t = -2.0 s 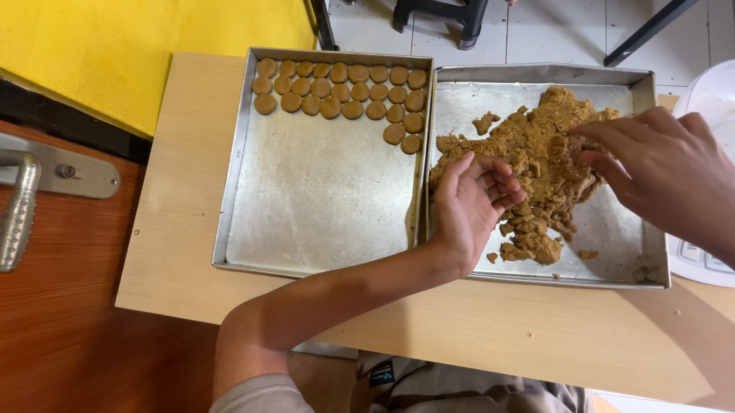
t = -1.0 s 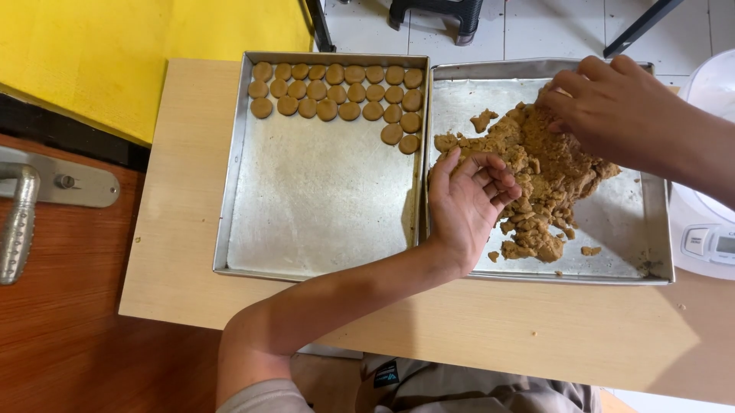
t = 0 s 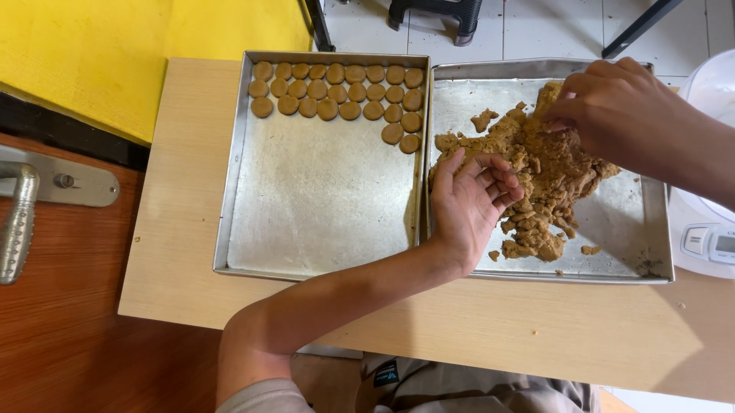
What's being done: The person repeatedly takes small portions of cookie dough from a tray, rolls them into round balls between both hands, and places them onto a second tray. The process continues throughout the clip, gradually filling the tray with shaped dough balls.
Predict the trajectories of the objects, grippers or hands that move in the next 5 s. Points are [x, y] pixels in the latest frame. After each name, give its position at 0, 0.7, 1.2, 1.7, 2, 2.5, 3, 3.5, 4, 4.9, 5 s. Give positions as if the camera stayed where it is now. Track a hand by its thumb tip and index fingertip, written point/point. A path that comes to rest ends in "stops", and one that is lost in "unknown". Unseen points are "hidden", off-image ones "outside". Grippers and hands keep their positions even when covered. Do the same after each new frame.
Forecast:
small cookie dough portion: hidden [537, 128] [493, 199] [494, 199] [494, 199] [493, 201] [494, 201] [495, 200] [497, 199] hidden hidden
left hand: [458, 153]/[502, 171] [462, 153]/[518, 158] [465, 147]/[533, 158] [466, 148]/[521, 174] [469, 143]/[549, 169] [469, 143]/[550, 170] [470, 144]/[551, 171] [470, 143]/[552, 168] [470, 147]/[538, 164] stops
right hand: [573, 116]/[538, 120] [552, 142]/[533, 124] [526, 212]/[487, 183] [527, 214]/[489, 200] [582, 70]/[568, 50] [568, 129]/[540, 117] [550, 130]/[553, 121] [558, 127]/[543, 114] [545, 190]/[524, 174] [516, 237]/[495, 212] [529, 245]/[500, 212]

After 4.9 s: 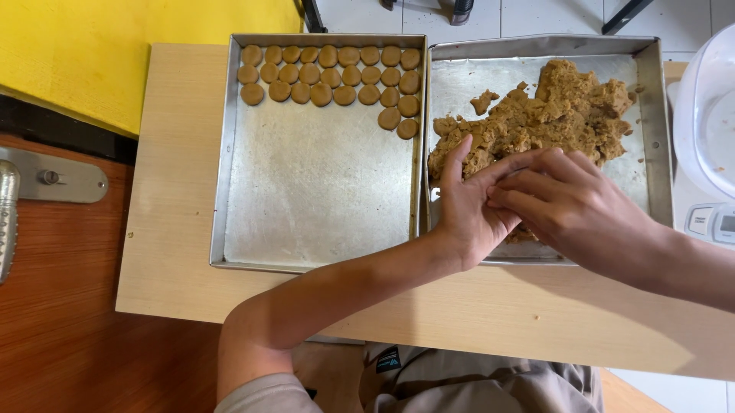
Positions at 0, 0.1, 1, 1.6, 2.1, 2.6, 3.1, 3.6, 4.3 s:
small cookie dough portion: hidden hidden hidden hidden hidden [523, 174] [517, 185] [511, 195] [522, 184]
left hand: [470, 137]/[545, 151] [470, 135]/[542, 150] [461, 126]/[564, 138] [466, 128]/[569, 145] [453, 134]/[550, 136] [471, 128]/[555, 148] [479, 133]/[580, 164] [470, 133]/[557, 154] [472, 138]/[549, 163]
right hand: [516, 224]/[495, 199] [529, 232]/[500, 199] [516, 259]/[503, 174] [504, 280]/[475, 206] [519, 280]/[493, 214] [537, 238]/[527, 157] [516, 268]/[481, 208] [535, 253]/[514, 174] [537, 251]/[523, 163]

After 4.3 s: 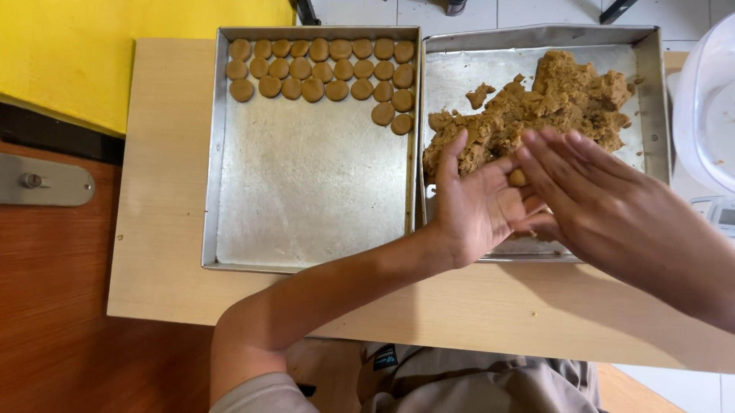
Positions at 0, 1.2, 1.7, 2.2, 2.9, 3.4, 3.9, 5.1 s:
small cookie dough portion: [518, 178] hidden hidden [499, 205] [507, 206] [512, 206] hidden [508, 200]
left hand: [467, 131]/[545, 155] [477, 132]/[573, 143] [475, 137]/[569, 149] [475, 133]/[535, 159] [527, 154]/[569, 85] [466, 120]/[580, 132] [463, 135]/[552, 120] [445, 133]/[529, 126]
right hand: [533, 245]/[519, 155] [520, 290]/[500, 226] [542, 264]/[489, 212] [519, 267]/[504, 169] [465, 285]/[456, 166] [642, 177]/[546, 83] [475, 288]/[460, 163] [524, 204]/[527, 184]

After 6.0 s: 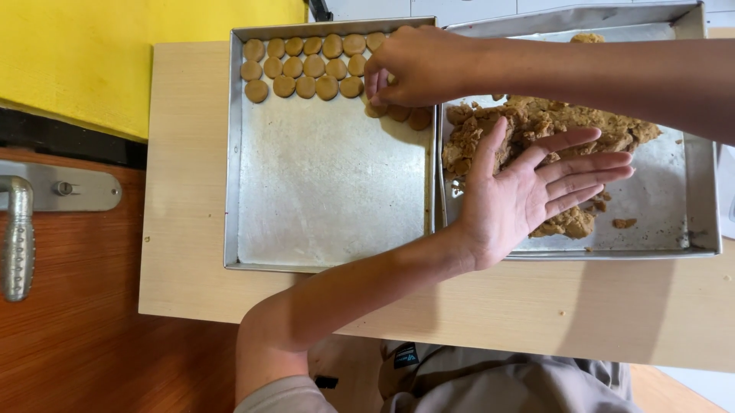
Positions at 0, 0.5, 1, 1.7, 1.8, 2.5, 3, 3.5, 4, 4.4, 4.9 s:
small cookie dough portion: [503, 83] [503, 83] [503, 83] [507, 83] [506, 84] [528, 175] [526, 178] [524, 180] [526, 191] stops
left hand: [503, 118]/[599, 138] [506, 119]/[598, 138] [502, 121]/[588, 139] [502, 123]/[589, 141] [502, 121]/[589, 141] [480, 119]/[544, 138] [471, 120]/[567, 131] [490, 115]/[589, 144] [544, 161]/[600, 174] [546, 157]/[600, 175] [545, 155]/[602, 174]
right hand: [376, 101]/[373, 103] [411, 107]/[377, 101] [515, 46]/[495, 54] [518, 92]/[499, 78] [520, 86]/[501, 84] [534, 181]/[508, 164] [516, 245]/[495, 187] [557, 92]/[548, 77] [484, 116]/[458, 104] [491, 103]/[456, 105] [468, 108]/[460, 115]

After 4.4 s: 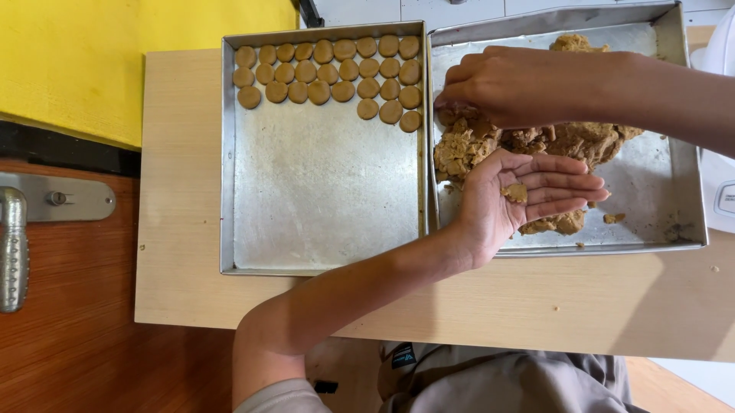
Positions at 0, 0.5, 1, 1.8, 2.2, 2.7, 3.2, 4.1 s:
small cookie dough portion: [514, 193] [515, 193] [517, 192] [520, 192] [518, 191] [510, 183] [504, 179] hidden
left hand: [532, 157]/[585, 174] [532, 155]/[588, 173] [532, 154]/[587, 173] [534, 155]/[588, 172] [532, 154]/[587, 169] [506, 134]/[574, 154] [482, 129]/[544, 138] [485, 124]/[579, 135]
right hand: [478, 105]/[444, 108] [455, 111]/[448, 118] [458, 122]/[455, 121] [481, 116]/[475, 102] [492, 113]/[472, 115] [519, 111]/[512, 107] [553, 159]/[542, 147] [547, 211]/[501, 174]

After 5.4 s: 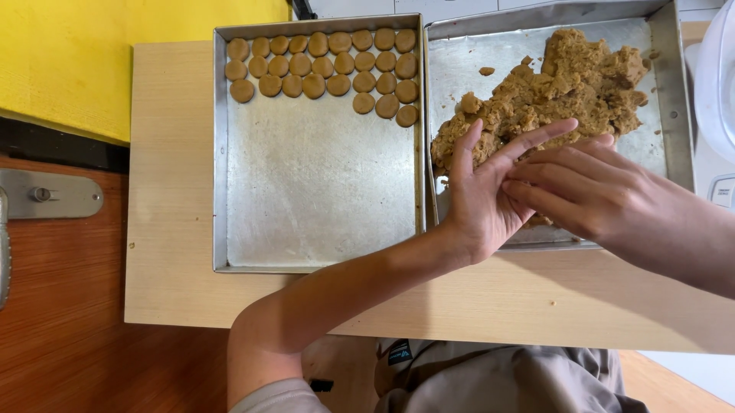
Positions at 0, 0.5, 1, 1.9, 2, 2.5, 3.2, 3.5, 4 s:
small cookie dough portion: hidden hidden hidden [517, 177] [516, 177] [509, 177] [514, 170] [517, 167] [521, 162]
left hand: [482, 117]/[570, 126] [479, 117]/[576, 124] [459, 119]/[572, 127] [471, 120]/[558, 139] [466, 123]/[577, 137] [454, 115]/[560, 121] [450, 123]/[561, 126] [451, 118]/[560, 119] [458, 114]/[563, 121]
right hand: [552, 214]/[509, 194] [544, 201]/[510, 164] [512, 280]/[486, 188] [541, 239]/[516, 172] [507, 289]/[480, 205] [528, 253]/[510, 174] [509, 273]/[480, 206] [513, 276]/[478, 208] [547, 234]/[527, 153]

